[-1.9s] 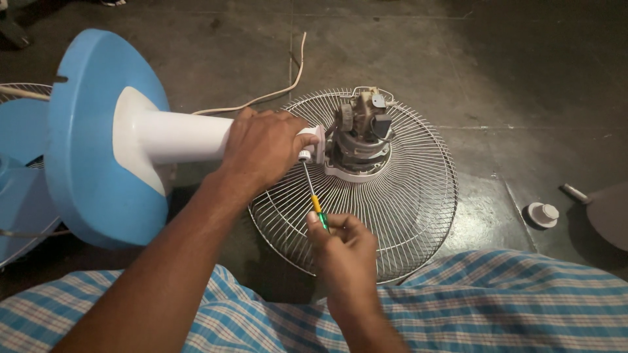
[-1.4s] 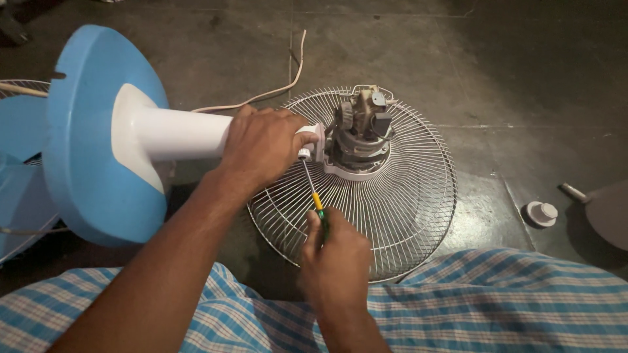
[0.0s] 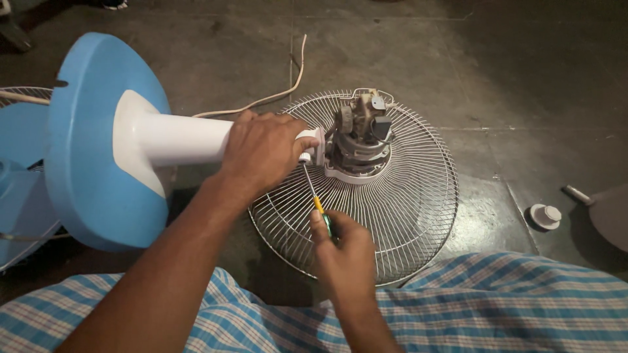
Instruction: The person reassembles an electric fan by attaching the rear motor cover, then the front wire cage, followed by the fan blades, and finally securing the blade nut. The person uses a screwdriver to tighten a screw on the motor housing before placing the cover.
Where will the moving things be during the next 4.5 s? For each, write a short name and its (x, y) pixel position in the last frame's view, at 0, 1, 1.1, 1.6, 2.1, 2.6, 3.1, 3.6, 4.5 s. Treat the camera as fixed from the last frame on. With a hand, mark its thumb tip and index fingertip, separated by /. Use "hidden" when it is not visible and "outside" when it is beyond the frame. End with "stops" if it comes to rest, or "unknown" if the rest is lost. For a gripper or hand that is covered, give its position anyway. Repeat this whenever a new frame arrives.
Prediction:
green-handled screwdriver: (320, 208) (321, 208) (322, 209) (316, 208) (343, 219) (448, 180) (556, 168) (521, 177) (512, 188)
blue and white fan body with rear cage: (250, 144) (249, 146) (251, 147) (250, 148) (253, 145) (261, 138) (279, 141) (279, 142) (271, 141)
left hand: (315, 142)/(300, 134) (315, 144)/(300, 137) (314, 144)/(299, 138) (316, 143)/(301, 137) (318, 144)/(307, 123) (335, 143)/(330, 116) (374, 154)/(369, 106) (365, 181)/(362, 115) (367, 182)/(358, 115)
right hand: (312, 216)/(316, 216) (314, 215)/(332, 219) (316, 218)/(332, 224) (315, 215)/(317, 223) (335, 220)/(353, 236) (472, 178)/(463, 197) (553, 170)/(548, 171) (514, 187)/(526, 185) (530, 177)/(547, 184)

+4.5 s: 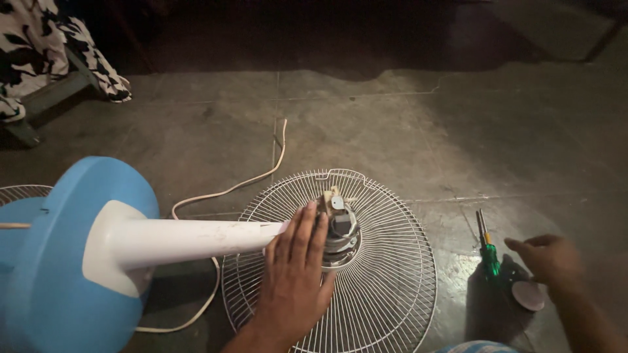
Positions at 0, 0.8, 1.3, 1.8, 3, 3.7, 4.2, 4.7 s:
blue and white fan body with rear cage: (243, 236) (236, 236) (237, 247) (257, 244) (239, 240) stops
white vented motor cover: (573, 330) (573, 330) (573, 330) (573, 330) (573, 330) (573, 330) (573, 330) outside
left hand: (337, 274)/(321, 214) (190, 280)/(165, 293) (67, 310)/outside (160, 325)/outside (246, 280)/(161, 246) (624, 319)/(522, 245) outside/(604, 268) outside/(620, 275)
right hand: (507, 244)/(526, 249) (456, 225)/(466, 203) (316, 270)/(346, 208) (317, 270)/(343, 210) (459, 248)/(518, 204) outside outside outside

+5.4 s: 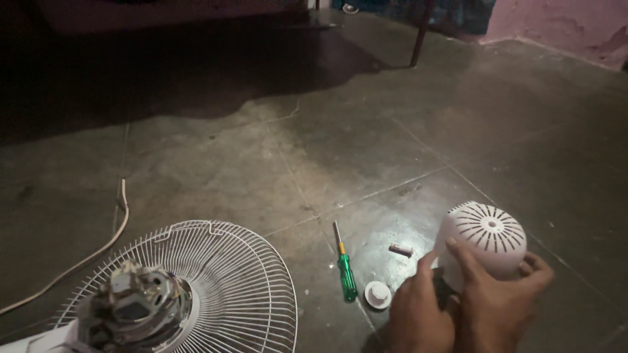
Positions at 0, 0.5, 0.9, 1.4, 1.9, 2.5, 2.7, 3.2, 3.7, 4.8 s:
white vented motor cover: (480, 247) (369, 217) (266, 240) (161, 278) (125, 286) (129, 287) (138, 287) (139, 290) (143, 288) (149, 292)
left hand: (452, 304)/(426, 254) (311, 260)/(303, 244) (202, 302)/(216, 278) outside/(73, 341) outside/(50, 311) outside/(66, 306) outside/(71, 311) outside/(68, 301) (86, 348)/(70, 304) (98, 352)/(82, 296)
right hand: (452, 246)/(523, 258) (363, 231)/(401, 206) (222, 298)/(269, 228) outside/(146, 245) outside/(122, 246) outside/(128, 249) outside/(140, 251) outside/(145, 252) outside/(145, 252) outside/(137, 256)

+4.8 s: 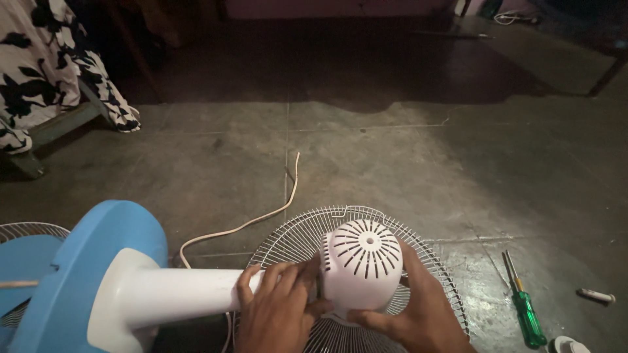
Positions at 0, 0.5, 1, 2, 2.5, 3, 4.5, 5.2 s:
blue and white fan body with rear cage: (257, 290) (257, 290) (257, 290) (252, 288) (253, 289) (249, 287) (247, 293) (236, 295)
white vented motor cover: (361, 267) (359, 266) (358, 264) (353, 267) (353, 267) (349, 266) (361, 257) (408, 234)
left hand: (329, 306)/(315, 251) (327, 308)/(311, 251) (312, 309)/(312, 240) (313, 316)/(326, 261) (315, 318)/(328, 257) (309, 319)/(331, 265) (308, 307)/(302, 270) (308, 308)/(306, 269)
right hand: (348, 318)/(376, 233) (350, 319)/(379, 228) (344, 319)/(372, 232) (339, 320)/(365, 233) (341, 322)/(368, 227) (344, 319)/(367, 228) (350, 306)/(380, 223) (400, 279)/(419, 210)

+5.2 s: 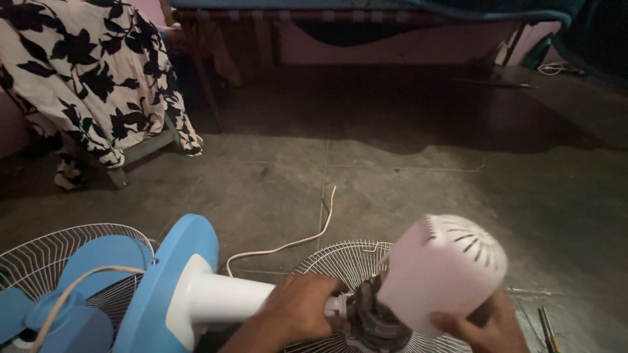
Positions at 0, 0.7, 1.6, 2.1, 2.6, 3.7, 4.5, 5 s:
blue and white fan body with rear cage: (289, 303) (291, 307) (301, 304) (301, 304) (301, 304) (301, 304) (298, 285) (297, 257)
white vented motor cover: (442, 275) (396, 296) (403, 304) (401, 307) (403, 308) (416, 335) stops
left hand: (346, 327)/(345, 292) (320, 308)/(330, 299) (357, 342)/(357, 276) (356, 342)/(353, 278) (357, 344)/(355, 280) outside/(181, 339) outside/(253, 319) outside/(259, 282)
right hand: (431, 314)/(453, 252) (387, 330)/(406, 257) (392, 348)/(403, 268) (394, 351)/(400, 274) (395, 352)/(399, 278) outside/(480, 282) outside/(452, 312) outside/(448, 352)

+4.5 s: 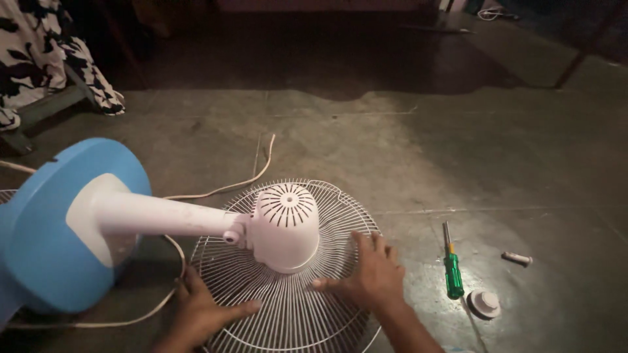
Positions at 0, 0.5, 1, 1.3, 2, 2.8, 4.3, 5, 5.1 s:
blue and white fan body with rear cage: (201, 221) (201, 196) (205, 189) (201, 200) (201, 200) (195, 202) (203, 190) (207, 187) (208, 186)
white vented motor cover: (286, 227) (286, 227) (286, 227) (286, 227) (286, 227) (260, 241) (283, 226) (287, 228) (290, 228)
small white oscillation knob pin: (517, 258) (517, 258) (517, 258) hidden hidden (311, 243) (305, 235) (304, 227) (305, 224)
left hand: (256, 306)/(181, 267) (216, 293)/(189, 234) (210, 283)/(178, 256) (212, 289)/(179, 263) (228, 285)/(176, 223) (281, 235)/(253, 193) (283, 224)/(255, 185) stops
right hand: (314, 290)/(359, 232) (285, 328)/(350, 263) (374, 271)/(397, 254) (506, 246)/(530, 241) (481, 243)/(493, 221) (311, 252)/(316, 237) (307, 243)/(312, 232) (306, 232)/(307, 225) (306, 229)/(307, 223)

